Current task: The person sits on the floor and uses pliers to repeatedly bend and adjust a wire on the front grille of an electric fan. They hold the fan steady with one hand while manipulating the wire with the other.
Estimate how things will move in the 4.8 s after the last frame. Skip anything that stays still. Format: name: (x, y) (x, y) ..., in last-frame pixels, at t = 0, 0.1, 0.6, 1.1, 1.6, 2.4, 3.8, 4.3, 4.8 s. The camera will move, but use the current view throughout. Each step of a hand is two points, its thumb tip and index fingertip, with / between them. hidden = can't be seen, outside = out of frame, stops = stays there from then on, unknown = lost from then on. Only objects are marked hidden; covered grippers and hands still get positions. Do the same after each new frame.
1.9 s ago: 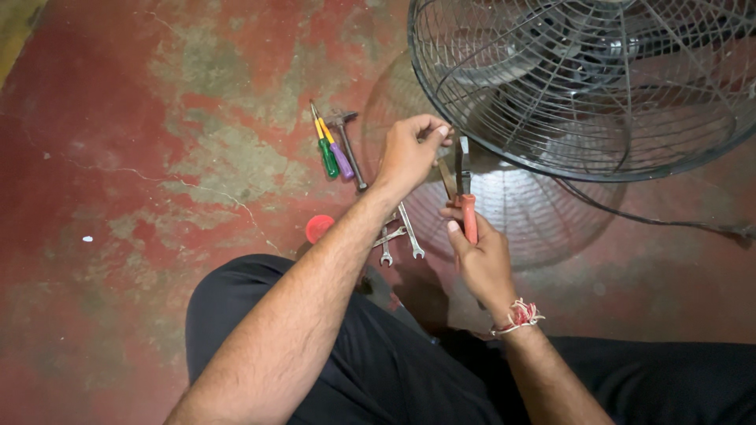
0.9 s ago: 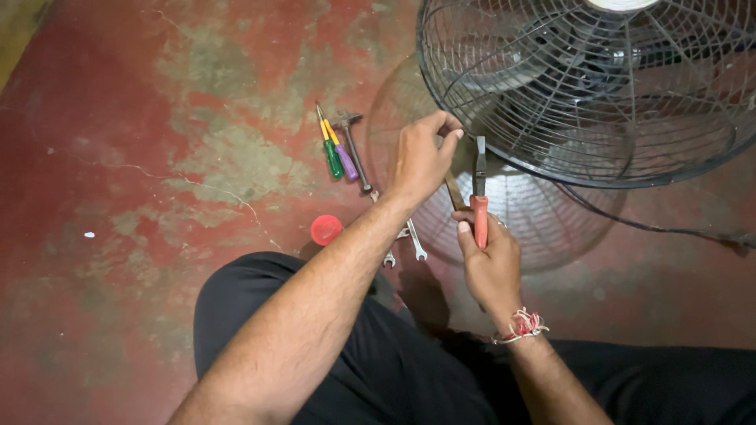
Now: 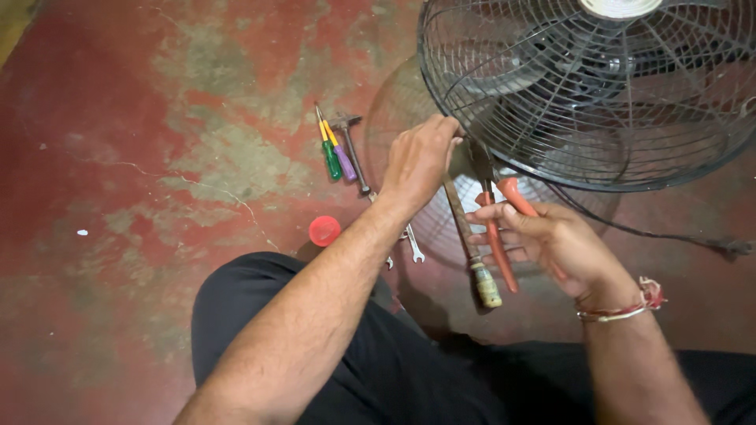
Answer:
red-handled pliers: (497, 194) (498, 192) (499, 198) (498, 205) (482, 212) (478, 209) (473, 210) (477, 207) (465, 213)
left hand: (457, 141)/(454, 132) (456, 140)/(454, 132) (463, 143)/(453, 141) (457, 145)/(455, 139) (458, 142)/(450, 142) (454, 143)/(452, 149) (455, 140)/(455, 142) stops
right hand: (511, 210)/(483, 213) (509, 203)/(481, 212) (507, 212)/(483, 222) (505, 220)/(478, 226) (484, 234)/(465, 236) (469, 234)/(458, 229) (479, 228)/(468, 235) (497, 217)/(479, 222) (467, 231)/(451, 238)

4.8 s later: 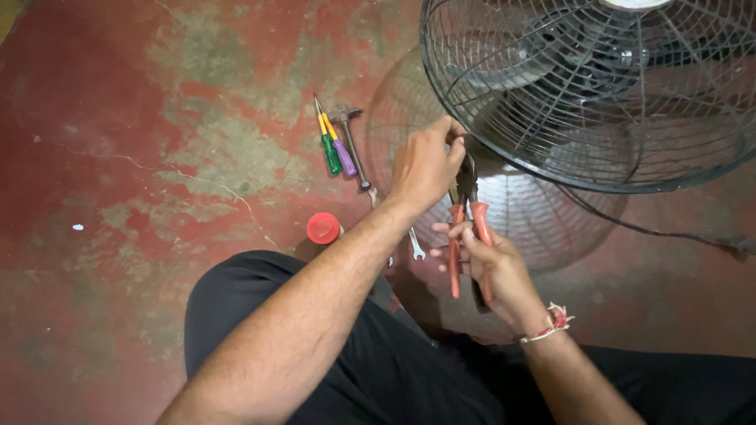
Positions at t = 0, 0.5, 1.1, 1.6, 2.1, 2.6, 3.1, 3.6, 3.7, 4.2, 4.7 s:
red-handled pliers: (468, 210) (477, 208) (475, 207) (482, 202) (484, 201) (486, 203) (489, 200) (495, 200) stops
left hand: (460, 140)/(458, 133) (455, 140)/(454, 130) (452, 145)/(453, 132) (458, 145)/(455, 137) (459, 149)/(462, 138) (460, 147)/(461, 137) (463, 146)/(456, 149) (463, 144)/(464, 141) (453, 139)/(453, 134) (454, 145)/(456, 134) (460, 145)/(461, 139)
right hand: (469, 229)/(454, 236) (467, 230)/(455, 232) (463, 229)/(451, 232) (472, 230)/(464, 229) (475, 230)/(475, 232) (476, 226)/(469, 219) (481, 226)/(474, 219) (494, 226)/(483, 223) (503, 231)/(487, 222) (493, 241)/(484, 224) (483, 233)/(483, 221)

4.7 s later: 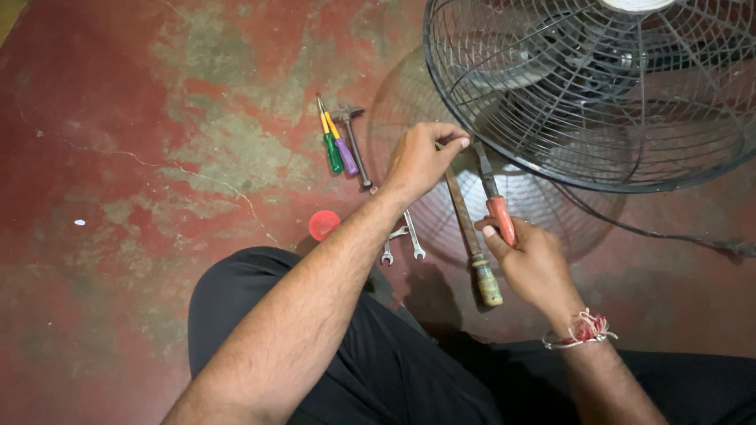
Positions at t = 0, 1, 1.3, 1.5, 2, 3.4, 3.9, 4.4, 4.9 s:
red-handled pliers: (496, 204) (500, 202) (501, 210) (503, 203) (500, 207) (490, 204) (496, 200) (513, 196) (525, 195)
left hand: (464, 143)/(464, 137) (464, 142)/(464, 135) (426, 125)/(425, 119) (458, 138)/(458, 133) (463, 141)/(464, 138) (458, 136)/(454, 145) (459, 130)/(457, 139) (468, 146)/(461, 134) (470, 134)/(465, 132)
right hand: (485, 231)/(485, 219) (492, 228)/(489, 238) (500, 237)/(493, 244) (504, 229)/(494, 233) (496, 235)/(507, 236) (486, 233)/(477, 212) (490, 231)/(479, 222) (512, 219)/(495, 212) (515, 226)/(508, 214)

